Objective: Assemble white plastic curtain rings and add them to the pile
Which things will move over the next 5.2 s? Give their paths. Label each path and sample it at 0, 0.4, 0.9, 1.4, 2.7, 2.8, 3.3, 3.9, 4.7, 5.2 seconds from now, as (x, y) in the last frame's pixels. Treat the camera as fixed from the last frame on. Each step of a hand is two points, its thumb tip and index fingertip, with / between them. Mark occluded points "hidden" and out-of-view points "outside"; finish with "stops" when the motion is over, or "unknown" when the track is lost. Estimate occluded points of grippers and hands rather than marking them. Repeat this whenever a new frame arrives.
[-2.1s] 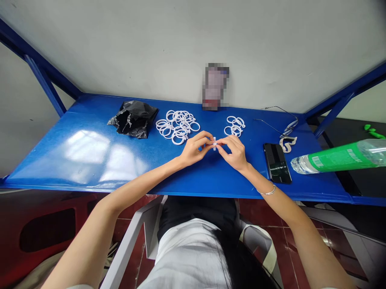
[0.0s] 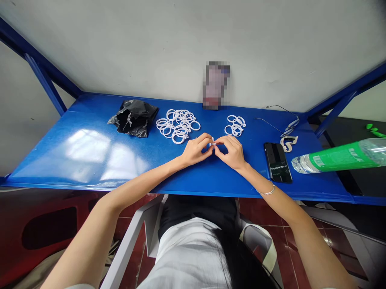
left hand: (212, 146)/(213, 146) (212, 146)/(212, 147) (213, 146)/(213, 145) (217, 143)/(216, 149) (216, 147)/(210, 153) stops
right hand: (216, 145)/(214, 145) (216, 145)/(213, 146) (217, 145)/(214, 146) (218, 144)/(217, 143) (215, 149)/(217, 149) (215, 150)/(216, 150) (215, 151)/(217, 151) (215, 150)/(222, 150) stops

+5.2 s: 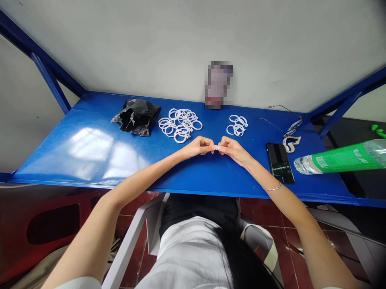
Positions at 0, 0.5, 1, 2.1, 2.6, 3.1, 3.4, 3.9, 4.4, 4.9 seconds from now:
white plastic curtain ring: (216, 148) (216, 147) (217, 142) (218, 142) (218, 143) (218, 144) (216, 147) (213, 141) (202, 125) (206, 128)
left hand: (220, 148)/(211, 153) (219, 147)/(212, 153) (218, 141)/(213, 139) (216, 144)/(216, 142) (215, 145)/(215, 144) (217, 146)/(215, 144) (215, 144)/(213, 146) (215, 135)/(209, 140) (204, 123)/(197, 127) (208, 128)/(206, 130)
right hand: (216, 148)/(224, 148) (216, 147)/(223, 148) (217, 144)/(215, 141) (219, 144)/(217, 143) (219, 145)/(216, 144) (220, 145)/(217, 145) (218, 144)/(216, 144) (212, 135)/(213, 135) (199, 121)/(201, 121) (205, 124)/(209, 124)

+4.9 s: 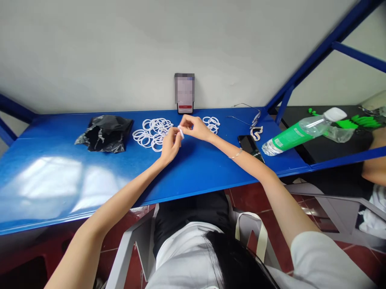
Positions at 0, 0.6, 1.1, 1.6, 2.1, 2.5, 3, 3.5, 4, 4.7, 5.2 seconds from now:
white plastic curtain ring: (181, 132) (191, 141) (192, 141) (192, 144) (192, 147) (192, 151) (192, 151) (192, 151) (191, 150) (192, 145) (193, 145)
left hand: (182, 132)/(181, 134) (193, 140)/(193, 148) (191, 138)/(190, 149) (192, 141)/(188, 151) (191, 147)/(190, 155) (193, 151)/(191, 158) (193, 152)/(190, 159) (192, 151)/(189, 158) (192, 151)/(190, 157) (192, 144)/(191, 149) (196, 152)/(194, 139)
right hand: (180, 128)/(183, 128) (193, 140)/(194, 140) (192, 138)/(195, 139) (192, 142)/(194, 142) (193, 146)/(196, 152) (193, 151)/(197, 156) (192, 152)/(197, 157) (192, 152)/(196, 156) (193, 151)/(197, 156) (192, 145)/(189, 145) (192, 144)/(193, 143)

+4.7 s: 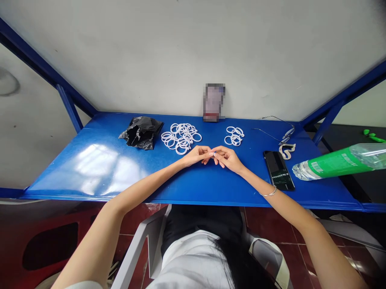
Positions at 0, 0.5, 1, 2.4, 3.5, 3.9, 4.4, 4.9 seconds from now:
left hand: (214, 153)/(212, 158) (217, 161)/(216, 148) (218, 160)/(216, 150) stops

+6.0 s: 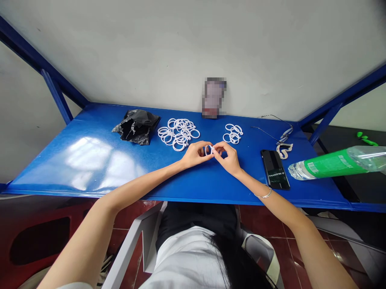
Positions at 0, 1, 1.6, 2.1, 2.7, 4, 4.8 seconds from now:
left hand: (215, 155)/(213, 147) (213, 149)/(211, 159) (213, 153)/(205, 162) (213, 156)/(205, 164) (213, 154)/(206, 163) (214, 156)/(206, 163) (214, 153)/(211, 156)
right hand: (214, 150)/(213, 150) (215, 148)/(215, 154) (215, 153)/(215, 156) (213, 155)/(216, 159) (213, 155)/(218, 157) (213, 155)/(218, 158) (216, 152)/(217, 154)

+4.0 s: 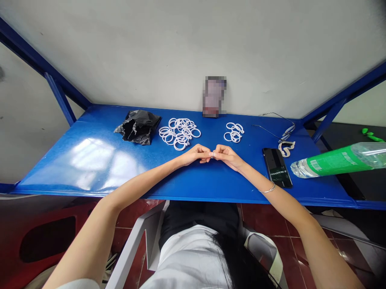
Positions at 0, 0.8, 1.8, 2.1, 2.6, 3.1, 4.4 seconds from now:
left hand: (215, 155)/(207, 162) (215, 152)/(212, 155) (214, 155)/(212, 156) (214, 155)/(212, 156) (214, 157)/(212, 159) (214, 156)/(211, 160) (214, 151)/(211, 156)

